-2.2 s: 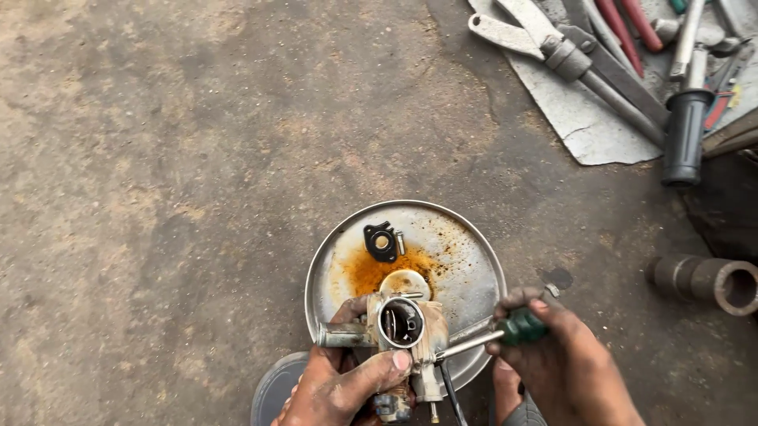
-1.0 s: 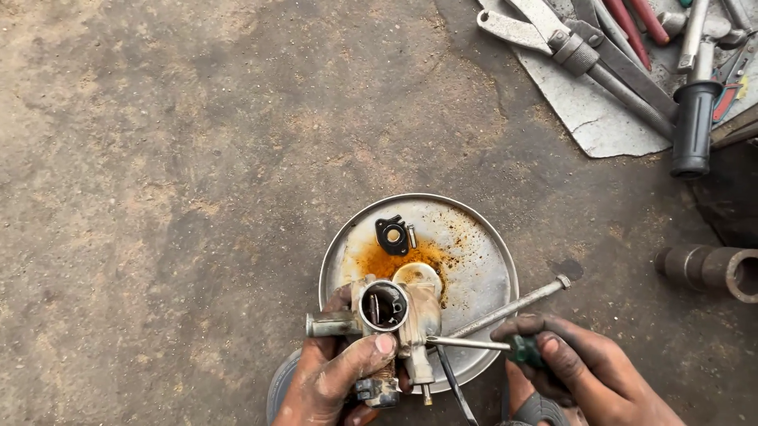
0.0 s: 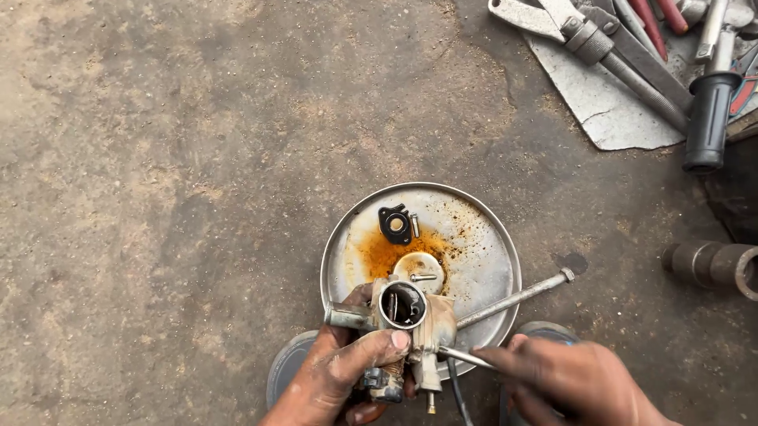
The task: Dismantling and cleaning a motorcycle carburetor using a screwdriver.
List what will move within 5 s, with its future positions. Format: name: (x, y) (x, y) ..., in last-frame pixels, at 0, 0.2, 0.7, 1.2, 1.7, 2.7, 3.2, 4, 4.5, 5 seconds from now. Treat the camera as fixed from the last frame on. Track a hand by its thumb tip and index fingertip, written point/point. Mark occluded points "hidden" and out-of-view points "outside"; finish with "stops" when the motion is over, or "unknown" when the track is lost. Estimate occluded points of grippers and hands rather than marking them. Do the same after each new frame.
green-handled screwdriver: (488, 364) (536, 382) (476, 372) (521, 375) (505, 376) (505, 379) (513, 381) (519, 380) (520, 365) (557, 325)
left hand: (401, 333)/(391, 298) (400, 340)/(387, 302) (400, 339)/(394, 299) (404, 336)/(394, 290) (383, 342)/(384, 303) (396, 345)/(386, 307) (400, 346)/(392, 307) (404, 342)/(399, 307) (407, 328)/(386, 303) (384, 328)/(406, 318)
right hand: (519, 384)/(505, 354) (523, 396)/(499, 346) (511, 388)/(497, 353) (542, 345)/(529, 350) (540, 371)/(532, 355) (522, 375)/(503, 369) (509, 391)/(497, 351) (509, 353)/(505, 345) (532, 372)/(512, 326) (580, 355)/(583, 310)

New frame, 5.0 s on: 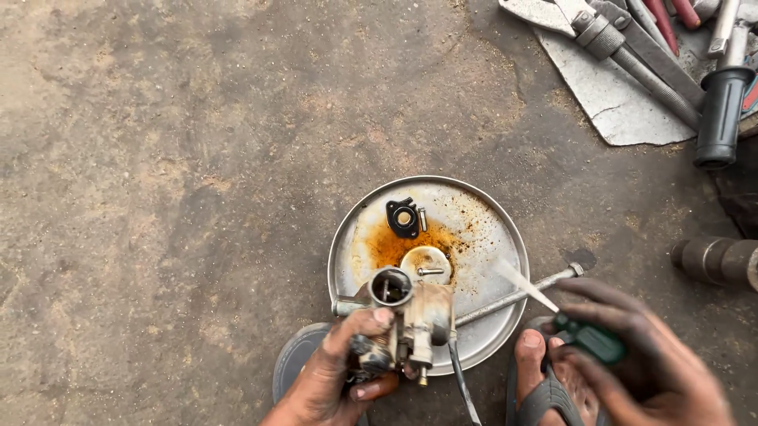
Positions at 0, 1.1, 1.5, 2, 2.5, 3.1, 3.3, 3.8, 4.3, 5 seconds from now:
metal carburetor with black hose: (398, 316) (402, 311) (401, 311) (403, 308) (402, 305) (406, 310) (402, 307) (400, 309) (408, 316) (430, 306)
green-handled screwdriver: (561, 317) (533, 319) (524, 319) (524, 308) (517, 314) (523, 311) (512, 321) (518, 321) (516, 337) (532, 327)
left hand: (385, 318)/(407, 308) (382, 306)/(405, 307) (382, 305)/(407, 311) (392, 302)/(401, 306) (387, 303)/(397, 304) (395, 309)/(393, 300) (389, 305)/(396, 303) (389, 305)/(395, 307) (403, 314)/(409, 321) (424, 315)/(401, 276)
right hand: (584, 348)/(588, 303) (585, 333)/(583, 300) (595, 321)/(564, 303) (591, 318)/(573, 284) (588, 318)/(571, 291) (582, 320)/(562, 287) (574, 328)/(549, 308) (561, 347)/(548, 306) (573, 340)/(548, 322) (582, 321)/(556, 306)

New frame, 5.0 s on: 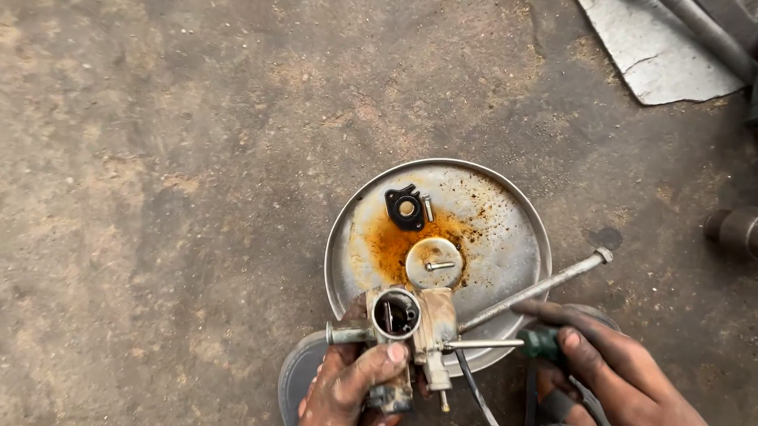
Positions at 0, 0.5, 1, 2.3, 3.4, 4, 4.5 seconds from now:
metal carburetor with black hose: (404, 340) (426, 345) (438, 348) (420, 345) (422, 348) (429, 349) (428, 343)
green-handled screwdriver: (519, 343) (525, 307) (556, 330) (536, 353) (547, 355) (557, 356) (553, 352)
right hand: (572, 339)/(545, 317) (569, 324)/(549, 292) (616, 321)/(582, 319) (577, 361)/(551, 345) (580, 361)/(555, 333) (575, 377)/(557, 333) (572, 371)/(555, 332)

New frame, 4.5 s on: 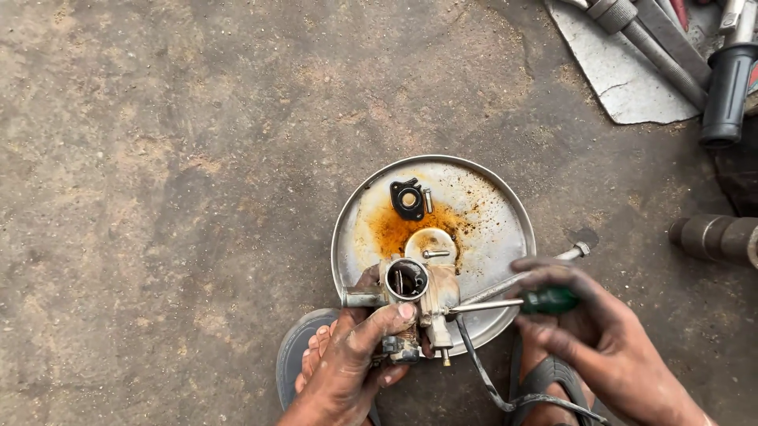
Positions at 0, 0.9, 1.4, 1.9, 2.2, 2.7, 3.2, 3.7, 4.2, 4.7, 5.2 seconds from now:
metal carburetor with black hose: (413, 304) (406, 305) (409, 311) (413, 313) (417, 312) (414, 309) (414, 311) (415, 311) (418, 309) (416, 308) (397, 306)
green-handled screwdriver: (521, 303) (454, 222) stops
small silver screw: hidden hidden (432, 312) (436, 314) (438, 313) (435, 312) (435, 316) (433, 323) (435, 320) (433, 318) (454, 293)
left hand: (406, 307)/(396, 288) (401, 309)/(404, 292) (413, 306)/(395, 280) (415, 315)/(396, 280) (418, 314)/(396, 273) (414, 310)/(397, 275) (415, 314)/(396, 273) (418, 314)/(405, 277) (420, 314)/(406, 277) (418, 311)/(405, 275) (398, 314)/(384, 277)
right hand: (537, 326)/(525, 295) (464, 318)/(454, 288) (450, 328)/(443, 302) (453, 331)/(445, 303) (460, 330)/(453, 305) (455, 329)/(448, 303) (452, 334)/(445, 303) (456, 332)/(449, 302) (461, 332)/(453, 304) (457, 333)/(454, 301) (464, 304)/(464, 282)

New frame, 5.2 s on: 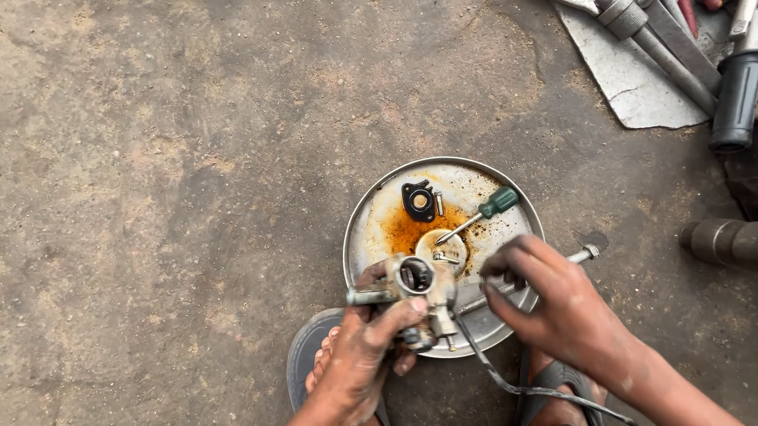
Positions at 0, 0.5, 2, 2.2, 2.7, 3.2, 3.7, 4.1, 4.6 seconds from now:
metal carburetor with black hose: (418, 299) (394, 321) (453, 349) stops
small silver screw: (484, 282) (447, 202) stops
left hand: (422, 305)/(402, 271) (355, 332)/(408, 312) (423, 386)/(454, 306) stops
right hand: (484, 298)/(484, 276) (476, 291)/(460, 278) (500, 334)/(487, 311) (502, 332)/(491, 311) (499, 334)/(482, 313) (498, 332)/(485, 316) (500, 337)/(494, 317) (500, 332)/(486, 312) (499, 330)/(481, 310)

